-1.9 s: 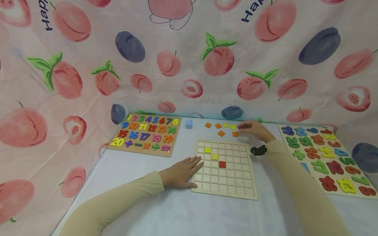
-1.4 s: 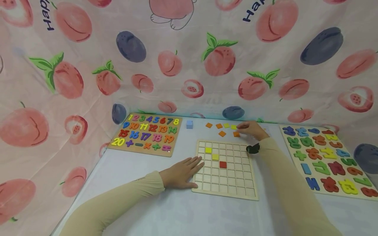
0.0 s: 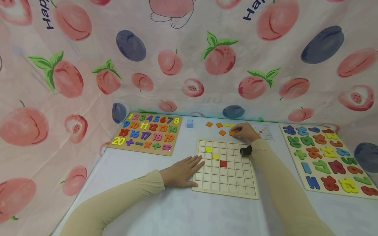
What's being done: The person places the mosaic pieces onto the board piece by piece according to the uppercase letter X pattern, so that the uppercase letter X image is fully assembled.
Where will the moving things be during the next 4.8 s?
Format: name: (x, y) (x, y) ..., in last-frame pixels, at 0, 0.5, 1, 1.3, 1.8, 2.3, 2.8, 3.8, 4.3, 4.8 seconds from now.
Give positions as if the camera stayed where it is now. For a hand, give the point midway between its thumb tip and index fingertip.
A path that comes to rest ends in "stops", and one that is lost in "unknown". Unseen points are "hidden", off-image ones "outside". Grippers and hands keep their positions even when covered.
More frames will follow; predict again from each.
orange square mosaic tile: (232, 133) (231, 133) (232, 133) (230, 133) (230, 134) (231, 132) (232, 131) (231, 140) (232, 151) (232, 154)
right hand: (232, 133) (231, 134) (232, 134) (231, 134) (231, 134) (231, 134) (232, 132) (232, 142) (233, 152) (233, 155)

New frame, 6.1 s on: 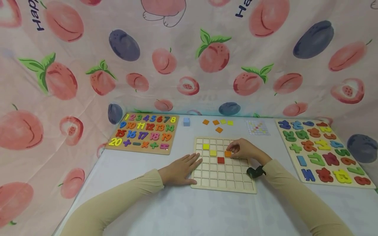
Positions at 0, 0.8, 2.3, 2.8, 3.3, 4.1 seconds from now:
right hand: (230, 154) (229, 145) (220, 130) (219, 132) (220, 132) (222, 132)

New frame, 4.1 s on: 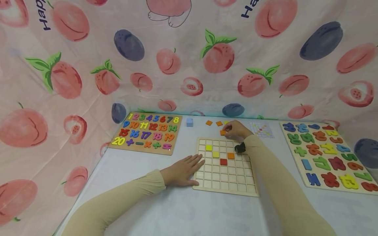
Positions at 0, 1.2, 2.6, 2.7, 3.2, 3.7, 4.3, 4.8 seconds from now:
orange square mosaic tile: (223, 132) (228, 131) (239, 147) stops
right hand: (225, 133) (229, 130) (240, 147) stops

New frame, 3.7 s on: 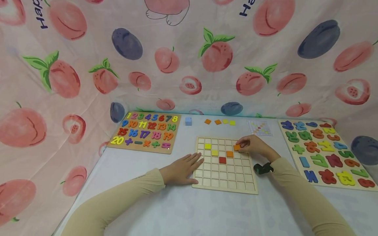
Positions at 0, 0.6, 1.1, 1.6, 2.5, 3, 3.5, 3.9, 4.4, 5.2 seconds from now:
orange square mosaic tile: (217, 122) (217, 122) (217, 122) (217, 122) (217, 122) (217, 122) (217, 122) (212, 123) (207, 126) (203, 131)
yellow square mosaic tile: (226, 121) (226, 121) (226, 121) (226, 121) (226, 121) (226, 121) (223, 121) (217, 123) (213, 126) hidden
right hand: (237, 148) (238, 148) (238, 148) (237, 146) (229, 122) (225, 120) (221, 120) (215, 124) (211, 127) (205, 130)

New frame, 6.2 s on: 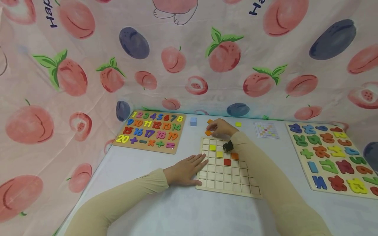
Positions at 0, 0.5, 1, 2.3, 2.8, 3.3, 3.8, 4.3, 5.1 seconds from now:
orange square mosaic tile: (209, 133) (208, 133) (209, 133) (214, 130) (219, 137) (224, 149) (221, 160) (219, 166) (219, 169)
right hand: (210, 133) (210, 133) (210, 134) (216, 131) (221, 139) (226, 150) (224, 162) (222, 168) (221, 169)

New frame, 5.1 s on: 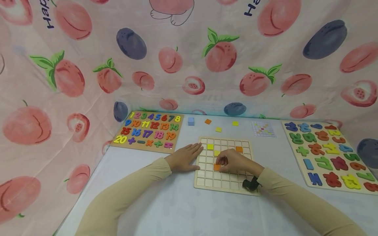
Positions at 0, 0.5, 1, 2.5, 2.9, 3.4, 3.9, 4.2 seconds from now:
right hand: (219, 168) (220, 166) (221, 157) (214, 121) (211, 121) (208, 123) (208, 128) (208, 128)

